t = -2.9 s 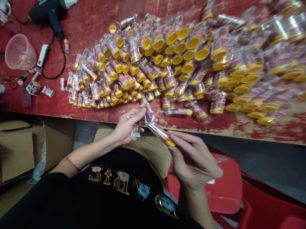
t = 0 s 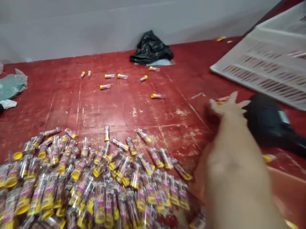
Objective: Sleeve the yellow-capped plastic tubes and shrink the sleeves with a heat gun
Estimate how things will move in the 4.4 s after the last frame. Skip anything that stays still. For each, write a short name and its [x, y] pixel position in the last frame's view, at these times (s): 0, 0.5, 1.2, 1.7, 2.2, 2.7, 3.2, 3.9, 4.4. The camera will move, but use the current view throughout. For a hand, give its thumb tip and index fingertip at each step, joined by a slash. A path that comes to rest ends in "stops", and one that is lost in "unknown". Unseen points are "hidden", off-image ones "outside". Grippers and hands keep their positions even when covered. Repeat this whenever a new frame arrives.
yellow-capped tube: [223, 101] hidden hidden outside outside outside outside outside outside
right hand: [204, 105]/[232, 97] [197, 106]/[198, 106] outside outside outside unknown

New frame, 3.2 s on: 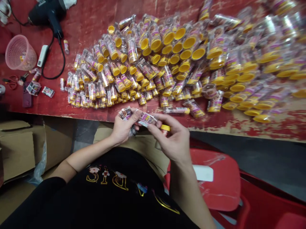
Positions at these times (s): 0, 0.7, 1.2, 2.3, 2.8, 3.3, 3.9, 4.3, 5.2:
bundle of printed sleeves: [126, 117] [124, 116] [131, 115] [134, 117] [130, 116] [146, 114] [126, 117] [131, 122] [132, 122]
yellow-capped tube: [162, 127] [168, 127] [154, 122] [201, 96] hidden hidden hidden hidden hidden
yellow-capped tube: hidden hidden hidden hidden hidden [280, 68] [163, 109] [174, 118] [177, 123]
left hand: [144, 110]/[138, 113] [141, 110]/[134, 115] [156, 119]/[148, 107] [143, 101]/[148, 102] [142, 100]/[138, 104] [163, 92]/[156, 96] [138, 96]/[133, 105] [142, 102]/[140, 110] [145, 105]/[142, 111]
right hand: [152, 121]/[150, 119] [166, 127]/[175, 121] [157, 135]/[162, 124] [209, 103]/[217, 97] unknown

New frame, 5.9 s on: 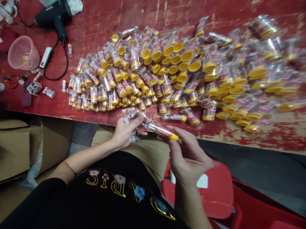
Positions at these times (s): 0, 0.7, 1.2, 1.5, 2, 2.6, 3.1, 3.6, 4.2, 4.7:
bundle of printed sleeves: [131, 123] [138, 122] [141, 123] [141, 123] [133, 127] [161, 118] [136, 128] [136, 134] [140, 132] [141, 133]
yellow-capped tube: [163, 131] [158, 129] [158, 127] [161, 124] hidden hidden hidden hidden hidden hidden
yellow-capped tube: hidden hidden hidden hidden hidden hidden [160, 117] [166, 127] [164, 122] [162, 122]
left hand: [148, 116]/[142, 117] [164, 129]/[155, 120] [167, 137]/[161, 119] [168, 128]/[159, 109] [140, 108]/[144, 108] [173, 89]/[179, 88] [147, 102]/[142, 108] [152, 114]/[146, 114] [168, 134]/[163, 113] [171, 137]/[160, 101]
right hand: [168, 140]/[172, 129] [161, 137]/[167, 126] [163, 134]/[172, 131] [172, 129]/[176, 127] outside [226, 85]/[220, 89] [160, 106]/[155, 105] [155, 129]/[160, 118] [160, 132]/[176, 122] [169, 132]/[181, 128]

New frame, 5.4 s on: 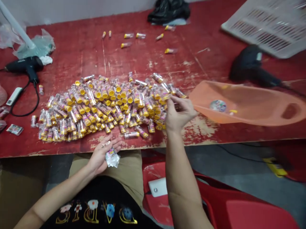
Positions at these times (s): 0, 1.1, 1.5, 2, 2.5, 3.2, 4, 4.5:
bundle of printed sleeves: [112, 158] [106, 114] [107, 131] [99, 143] [105, 146] [100, 140] [108, 146] [110, 143]
yellow-capped tube: [171, 51] [149, 100] [135, 133] [135, 140] [135, 149] [134, 150] [123, 147] [125, 142]
left hand: [113, 143]/[112, 135] [119, 108]/[109, 118] [118, 125]/[114, 128] [107, 127]/[104, 136] [113, 132]/[110, 137] [110, 136]/[110, 140] [126, 151]/[121, 135] [124, 145]/[119, 128]

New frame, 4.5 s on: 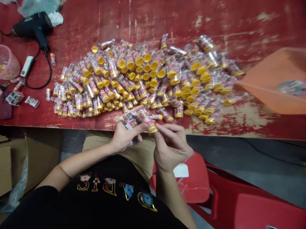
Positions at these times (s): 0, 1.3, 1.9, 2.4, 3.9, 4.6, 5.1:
bundle of printed sleeves: [131, 122] [91, 51] [105, 103] [115, 125] [122, 125] [123, 128] [94, 132]
yellow-capped tube: hidden outside [145, 105] [157, 117] [141, 123] [158, 111] [216, 88]
left hand: [152, 124]/[141, 106] [99, 29]/[100, 60] [123, 86]/[114, 99] [130, 103]/[123, 111] [149, 133]/[139, 114] [135, 112]/[136, 106] [96, 114]/[99, 115]
right hand: [152, 129]/[155, 125] outside [133, 95]/[133, 103] [158, 126]/[165, 108] [144, 132]/[148, 129] [168, 117]/[170, 113] [217, 86]/[217, 84]

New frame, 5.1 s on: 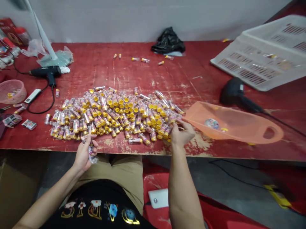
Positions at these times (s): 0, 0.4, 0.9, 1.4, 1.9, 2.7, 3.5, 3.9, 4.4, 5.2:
bundle of printed sleeves: [90, 150] [65, 129] [86, 67] [74, 69] [93, 59] [103, 71] stops
yellow-capped tube: [115, 57] [115, 57] [115, 57] [115, 57] [115, 57] [115, 57] [115, 57] [115, 57] [115, 57] [117, 68]
yellow-capped tube: hidden hidden [226, 108] [226, 108] [226, 108] [226, 108] [213, 100] [221, 93] hidden hidden
left hand: [94, 134]/[95, 136] [66, 111]/[70, 117] [89, 62]/[91, 67] [75, 68]/[80, 70] [98, 53]/[97, 61] [104, 70]/[103, 72] [103, 70]/[103, 71] stops
right hand: [174, 121]/[174, 120] [173, 121]/[174, 120] [162, 64]/[168, 63] [152, 58]/[157, 61] [142, 62]/[143, 63] [229, 91]/[241, 93] [213, 86]/[215, 89] [209, 88]/[218, 89] [176, 59]/[178, 55] [123, 64]/[121, 67]

